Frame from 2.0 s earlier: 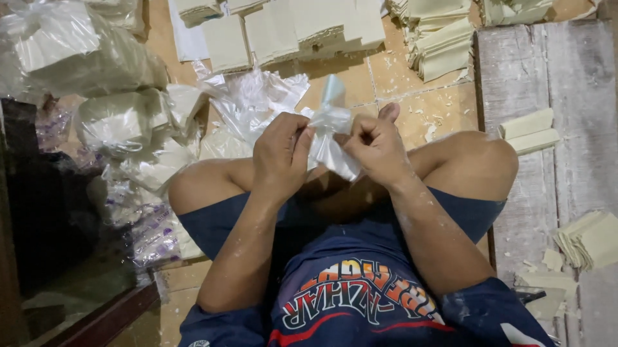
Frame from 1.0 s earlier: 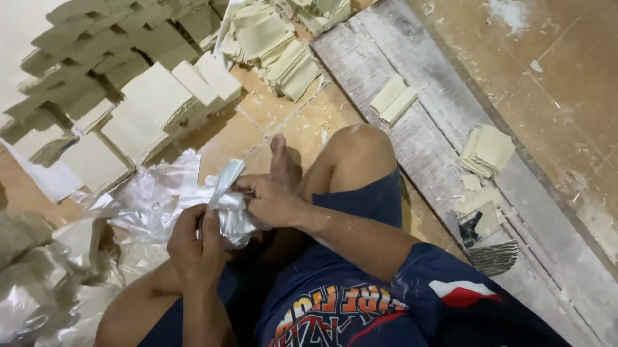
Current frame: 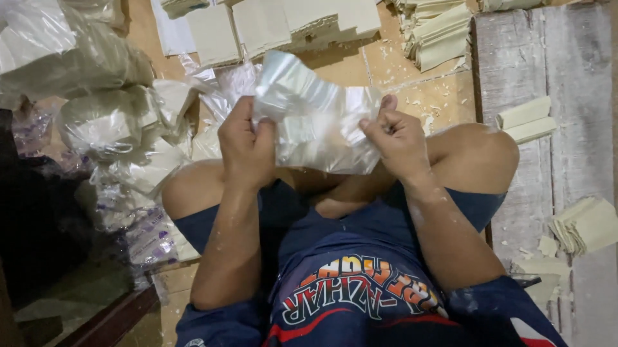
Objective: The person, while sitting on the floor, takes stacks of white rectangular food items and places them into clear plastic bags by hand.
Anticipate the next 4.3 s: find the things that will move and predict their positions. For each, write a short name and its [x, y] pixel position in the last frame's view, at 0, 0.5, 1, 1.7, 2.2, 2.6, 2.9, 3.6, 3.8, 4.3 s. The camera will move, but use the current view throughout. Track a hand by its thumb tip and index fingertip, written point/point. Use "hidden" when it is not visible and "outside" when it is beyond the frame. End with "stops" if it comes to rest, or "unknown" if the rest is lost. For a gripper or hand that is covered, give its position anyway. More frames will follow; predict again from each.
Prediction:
clear plastic bag: [333, 130] [352, 141] [364, 122] [371, 132] [368, 137] [344, 122] [351, 145] [343, 133] [344, 123] [331, 130]
bunch of clear plastic bags: [288, 96] [258, 117] stops
left hand: [268, 122]/[274, 116] [340, 143]/[330, 124] [338, 142]/[336, 140] [353, 138]/[353, 135] [357, 134]/[354, 134] [340, 132]/[339, 133] [338, 129]/[339, 133] [302, 115]/[300, 116] [323, 122]/[324, 124] [234, 54]/[223, 46]
right hand: [364, 126]/[378, 143] [358, 118]/[356, 130] [359, 118]/[365, 126] [357, 127]/[361, 126] [361, 130]/[370, 130] [350, 130]/[366, 137] [351, 134]/[366, 147] [382, 108]/[371, 80] [370, 92]/[362, 87] [372, 116]/[369, 102]

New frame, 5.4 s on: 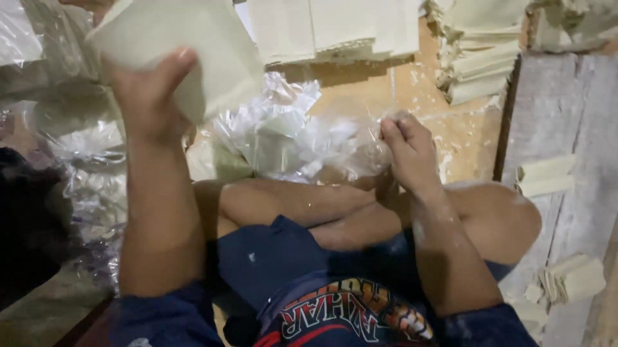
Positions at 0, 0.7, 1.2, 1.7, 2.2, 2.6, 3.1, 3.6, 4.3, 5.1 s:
clear plastic bag: [348, 147] [383, 207] [359, 121] [342, 127] [334, 160] [302, 147] [320, 158] [320, 147] [321, 136] [335, 139]
stack of white dough sheets: [183, 53] [382, 191] [351, 120] [347, 112] [335, 160] [305, 146] [319, 163] [319, 150] [322, 130] [334, 143]
left hand: [187, 60]/[131, 12] [352, 194]/[380, 146] [336, 107]/[322, 91] [324, 94]/[316, 85] [306, 127]/[318, 118] [308, 94]/[322, 86] [322, 130]/[321, 121] [332, 111]/[333, 121] [332, 143]/[321, 92] [307, 117]/[305, 121]
right hand: [388, 127]/[383, 134] [431, 159]/[423, 191] [353, 178]/[350, 187] [360, 147]/[351, 159] [383, 133]/[381, 139] [333, 142]/[340, 152] [331, 124]/[326, 96] [341, 117]/[339, 105] [344, 107]/[344, 95] [359, 124]/[367, 123]

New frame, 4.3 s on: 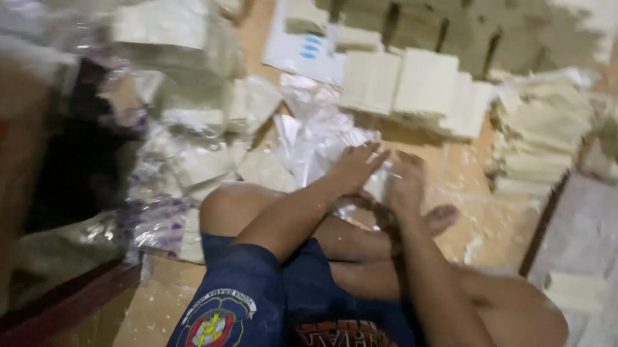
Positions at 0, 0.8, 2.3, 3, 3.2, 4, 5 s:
clear plastic bag: [372, 188] [382, 193] [384, 190] [350, 181] [243, 133] [215, 107] [215, 107]
bunch of clear plastic bags: [319, 154] [319, 154] [319, 154] [319, 154] [319, 154] [319, 154] [370, 172]
stack of white dough sheets: [375, 183] [381, 197] [383, 193] [351, 184] [244, 135] [214, 109] [214, 109]
left hand: [381, 197]/[385, 151] [362, 167]/[358, 170] [375, 195]/[371, 165] [351, 190]/[352, 154] [238, 145]/[235, 128] [276, 151]/[265, 124] [364, 185]/[366, 182]
right hand: [396, 170]/[398, 160] [405, 189]/[411, 191] [381, 194]/[403, 184] [379, 160]/[385, 148] [347, 171]/[354, 153] [382, 172]/[383, 178] [367, 194]/[375, 167]

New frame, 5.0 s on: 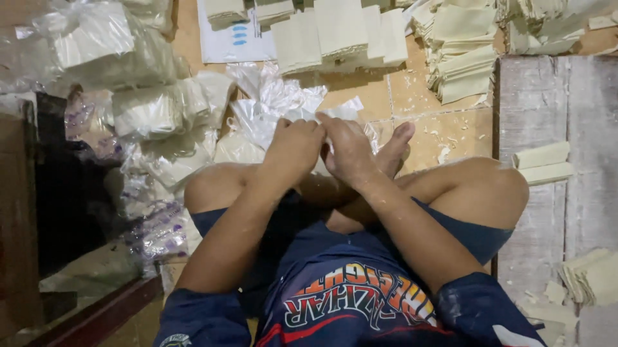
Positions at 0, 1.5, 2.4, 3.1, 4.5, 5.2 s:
bunch of clear plastic bags: [314, 120] [272, 108] stops
clear plastic bag: [326, 140] [328, 176] [352, 186] [361, 145] [385, 154] [344, 121]
stack of white dough sheets: [341, 26] [341, 26] [341, 26] [341, 26] [337, 118] [330, 115]
left hand: [313, 135]/[318, 134] [314, 142]/[303, 164] [355, 162]/[356, 162] [325, 106]/[324, 104] [329, 130]/[293, 93] [315, 106]/[297, 93]
right hand: [322, 144]/[317, 116] [366, 160]/[393, 134] [358, 146]/[370, 167] [396, 136]/[388, 130] [389, 119]/[393, 137] [368, 146]/[372, 151]

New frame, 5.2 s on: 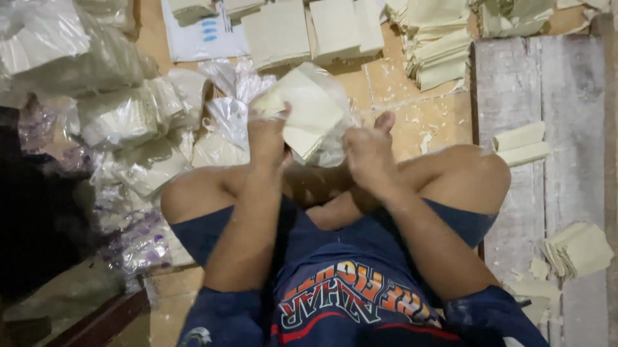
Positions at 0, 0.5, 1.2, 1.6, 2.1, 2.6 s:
clear plastic bag: [319, 116] [305, 107] [323, 114] [316, 127] [311, 140] [316, 129]
stack of white dough sheets: [304, 111] [298, 95] [330, 104] [323, 117] [315, 134] [319, 115]
left hand: [288, 103]/[268, 90] [278, 98]/[263, 104] [328, 95]/[315, 90] [285, 91]/[288, 84] [271, 121]/[281, 108] [284, 125]/[293, 96]
right hand: [346, 139]/[350, 143] [351, 116]/[366, 115] [317, 142]/[315, 153] [351, 126]/[346, 135] [352, 120]/[350, 129] [352, 118]/[352, 131]

